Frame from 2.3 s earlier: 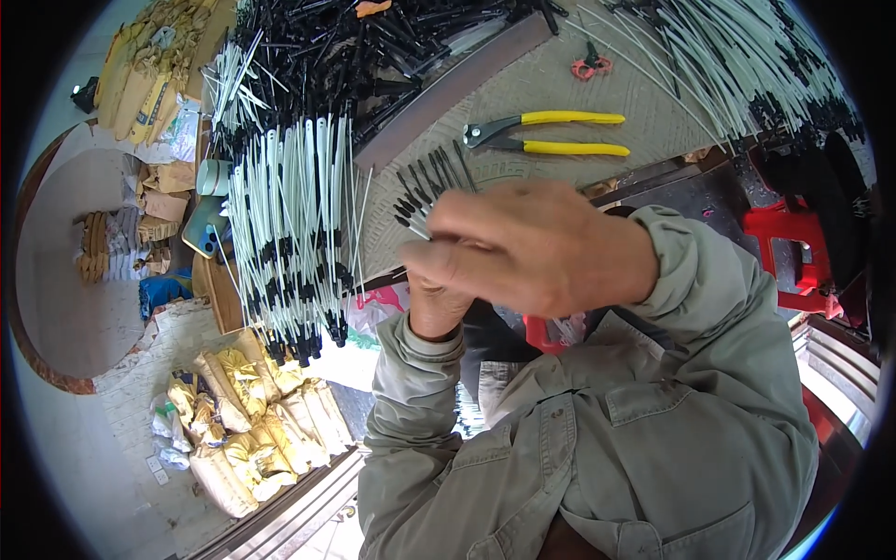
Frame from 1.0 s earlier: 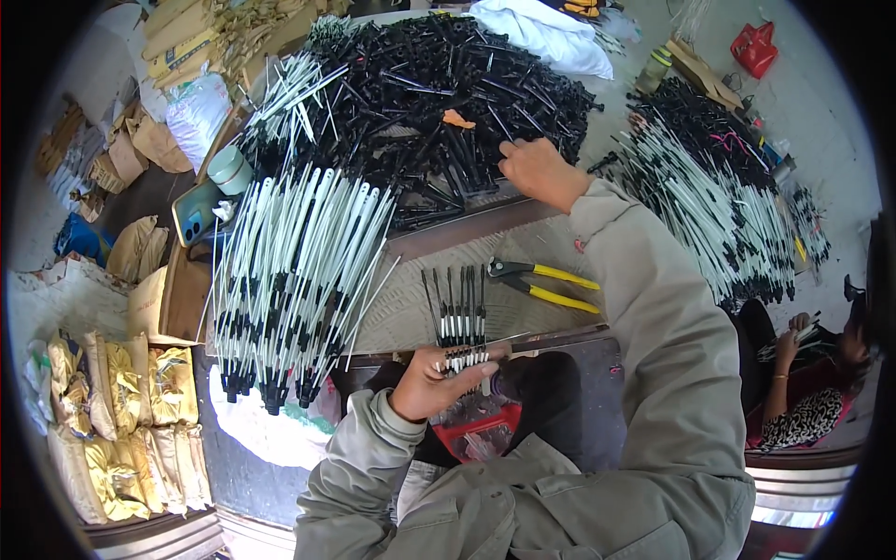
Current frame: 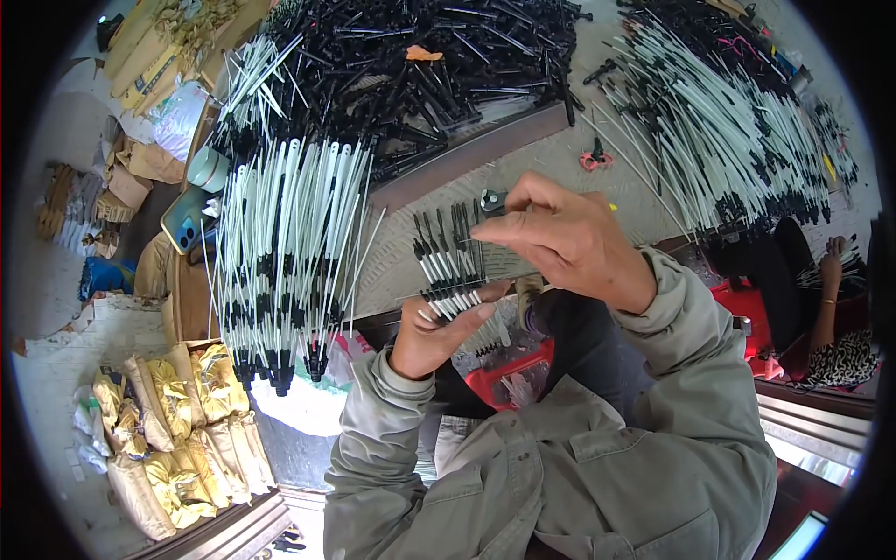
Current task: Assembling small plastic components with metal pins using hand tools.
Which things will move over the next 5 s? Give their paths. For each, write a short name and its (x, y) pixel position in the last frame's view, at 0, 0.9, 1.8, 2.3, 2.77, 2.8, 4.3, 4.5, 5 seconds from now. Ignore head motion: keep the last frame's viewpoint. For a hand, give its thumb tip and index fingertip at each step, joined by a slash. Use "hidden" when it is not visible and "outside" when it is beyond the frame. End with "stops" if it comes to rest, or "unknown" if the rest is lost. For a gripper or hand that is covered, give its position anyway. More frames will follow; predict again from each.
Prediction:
bundle of white umbrella ribs with black joints: (451, 274) (454, 275) (449, 278) (448, 281) (445, 286) (446, 286) (453, 294) (452, 300) (449, 319)
thin metal wire: hidden (472, 236) (451, 244) (449, 247) (444, 247) (443, 247) (426, 261) (427, 267) (427, 276)
left hand: (487, 310)/(496, 286) (488, 308)/(497, 287) (485, 314)/(494, 290) (487, 315)/(497, 294) (488, 319)/(494, 302) (488, 319)/(494, 303) (484, 326)/(470, 303) (479, 331)/(464, 313) (480, 335)/(483, 315)
right hand: (513, 238)/(486, 229) (497, 248)/(476, 231) (473, 254)/(453, 245) (470, 253)/(468, 244) (464, 244)/(462, 237) (466, 248)/(463, 241) (448, 267)/(426, 259) (446, 277)/(427, 266) (444, 285)/(440, 274)

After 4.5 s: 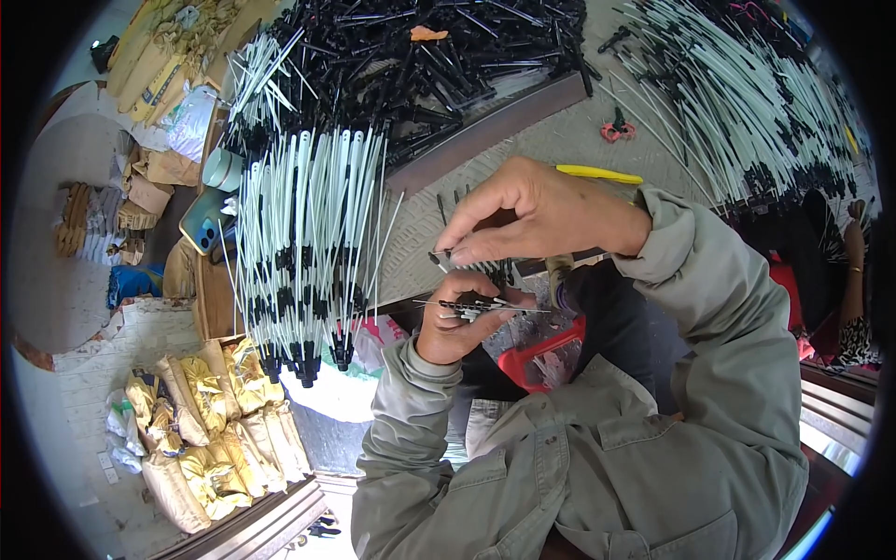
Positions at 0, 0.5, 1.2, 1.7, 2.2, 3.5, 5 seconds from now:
bundle of white umbrella ribs with black joints: (476, 283) (474, 303) (438, 262) (418, 246) (404, 242) (477, 267) (497, 291)
thin metal wire: (445, 252) (445, 261) hidden hidden hidden (469, 249) hidden
left hand: (505, 314)/(489, 296) (506, 318)/(508, 298) (625, 311)/(640, 302) (578, 297)/(590, 289) (548, 278)/(556, 271) (512, 317)/(521, 295) (493, 337)/(492, 246)
right hand: (465, 261)/(445, 251) (463, 270)/(458, 258) (795, 399)/(777, 356) (787, 408)/(757, 353) (787, 413)/(740, 349) (532, 249)/(506, 210) (484, 216)/(459, 187)

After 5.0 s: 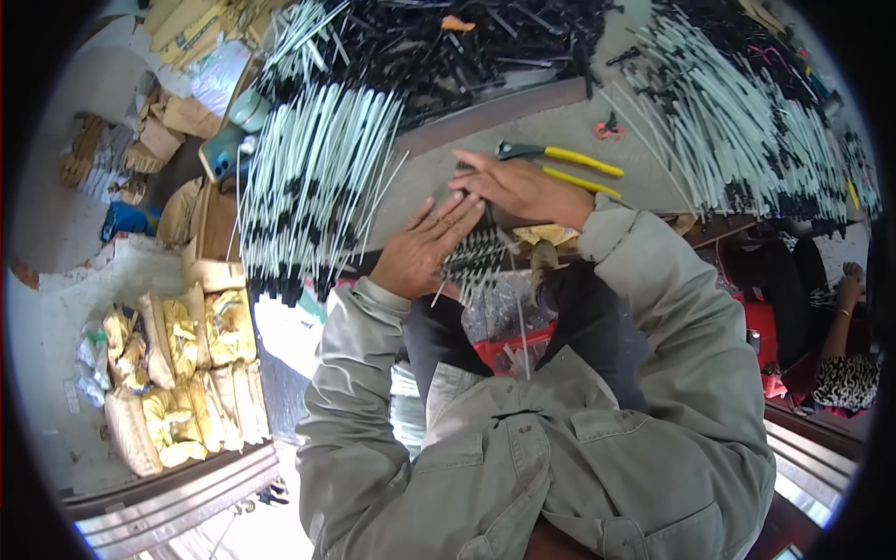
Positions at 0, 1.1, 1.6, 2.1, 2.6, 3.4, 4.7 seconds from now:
yellow-handled cutting pliers: (556, 162) (556, 162) (556, 162) (556, 162) (564, 137) stops
left hand: (466, 297)/(478, 210) (459, 250)/(494, 202) (464, 257)/(495, 204) (466, 250)/(492, 196) (460, 254)/(493, 202) (469, 254)/(494, 199) (494, 271)/(494, 201)
right hand: (475, 182)/(458, 155) (525, 73)/(525, 73) (521, 70)/(522, 68) (532, 186)/(525, 179) (537, 167)/(519, 161) (532, 161)/(512, 155) (495, 279)/(515, 268)

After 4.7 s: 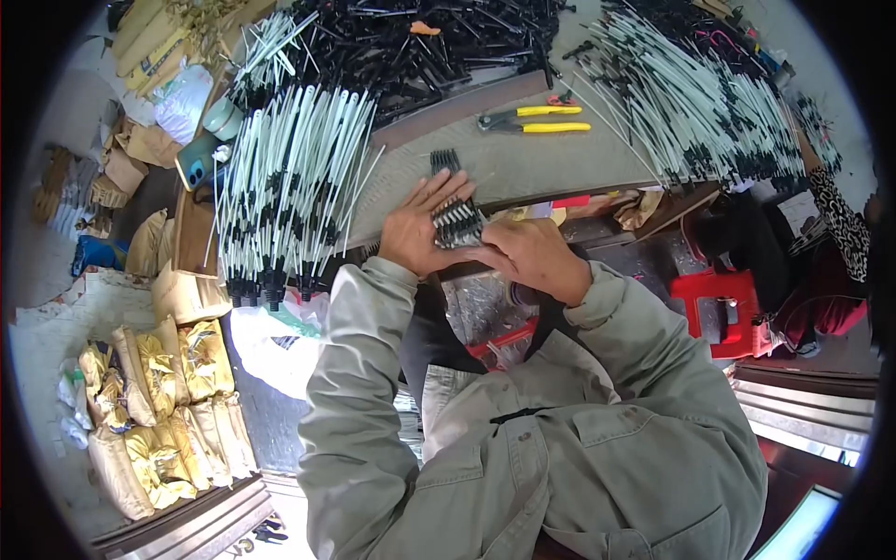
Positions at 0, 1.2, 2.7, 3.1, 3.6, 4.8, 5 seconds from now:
bundle of white umbrella ribs with black joints: (458, 221) (475, 201) (565, 305) (577, 296) (576, 281) (589, 304) (579, 314)
left hand: (477, 253)/(470, 185) (489, 236)/(460, 179) (521, 334)/(522, 304) (329, 67)/(328, 67) (379, 59)/(379, 43) (509, 256)/(526, 245) (499, 265)/(517, 254)
right hand: (480, 257)/(497, 246) (539, 210)/(550, 175) (552, 288)/(539, 282) (566, 288)/(553, 288) (570, 275)/(557, 272) (579, 305)/(563, 300) (567, 312)/(550, 298)

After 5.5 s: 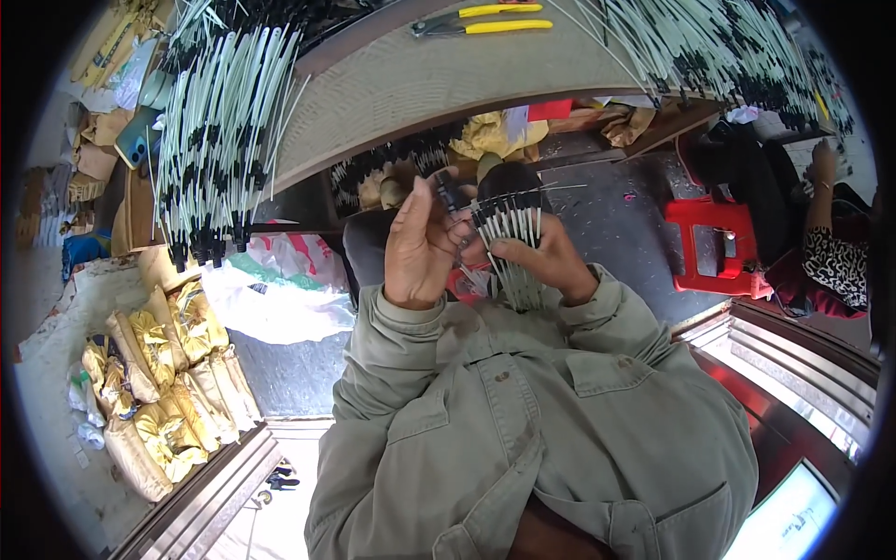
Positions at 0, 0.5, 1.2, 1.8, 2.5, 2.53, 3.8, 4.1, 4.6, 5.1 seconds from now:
bundle of white umbrella ribs with black joints: (512, 245) (511, 240) (523, 240) (523, 244) (522, 255) (521, 254) (510, 251) (511, 250) (504, 263) (510, 257)
black plastic umbrella runner tube: (448, 193) (452, 196) (469, 198) (477, 199) (479, 216) (478, 215) (463, 223) (463, 230) (459, 246) (458, 243)
thin metal wire: (521, 193) (520, 193) (534, 196) (531, 205) (526, 220) (526, 221) (494, 226) (491, 229) stops
left hand: (417, 182)/(447, 168) (419, 189)/(449, 172) (471, 210)/(450, 171) (482, 236)/(462, 192) (491, 239)/(470, 200) (490, 239)/(469, 199) (462, 239)/(455, 205) (456, 248)/(455, 212) (443, 264)/(458, 227) (447, 262)/(453, 228)
right hand: (493, 247)/(477, 227) (492, 247)/(478, 225) (502, 246)/(490, 229) (503, 250)/(495, 235) (499, 272)/(495, 243) (500, 270)/(497, 235) (491, 250)/(492, 219) (501, 255)/(490, 223) (494, 262)/(484, 240) (497, 258)/(495, 224)

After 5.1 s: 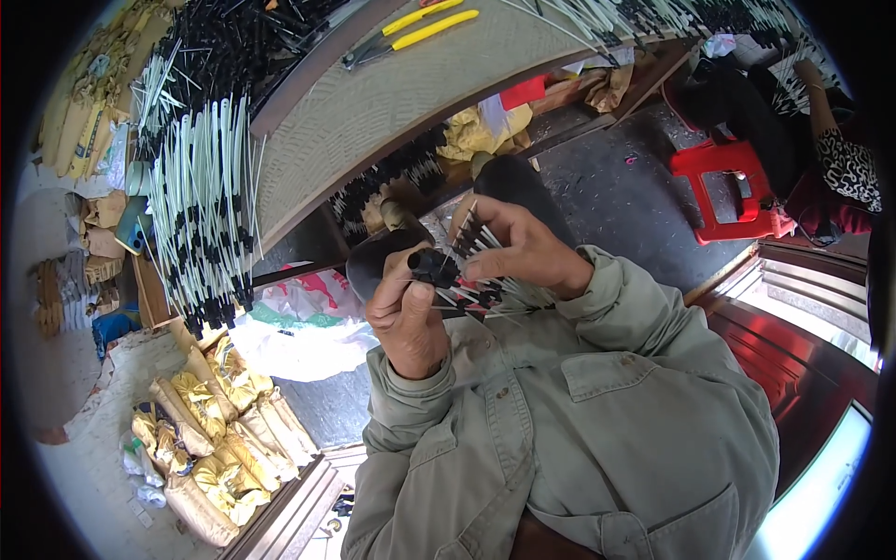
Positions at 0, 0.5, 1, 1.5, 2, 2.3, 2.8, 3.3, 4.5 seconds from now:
bundle of white umbrella ribs with black joints: (480, 269) (474, 283) (483, 287) (497, 302) (499, 260) (468, 242) (459, 235) stops
black plastic umbrella runner tube: (428, 266) (424, 289) (442, 295) (455, 318) (443, 259) (405, 248) (408, 248) (416, 252) (401, 274)
thin metal wire: (452, 251) (444, 276) (466, 271) (453, 261) (441, 252) (434, 246) (426, 224) (444, 236) (425, 262)
left hand: (419, 288)/(423, 251) (410, 303)/(432, 272) (426, 313)/(445, 273) (434, 344)/(450, 304) (469, 284)/(444, 222) (422, 260)/(401, 224) (421, 262)/(404, 226) (446, 269)/(413, 226) (423, 285)/(402, 236)
right hand: (466, 274)/(459, 240) (464, 296)/(471, 280) (478, 298)/(475, 278) (487, 320)/(481, 302) (466, 283)/(484, 260) (458, 265)/(465, 238) (447, 244)/(439, 223) (456, 271)/(440, 233) (470, 272)/(448, 252)

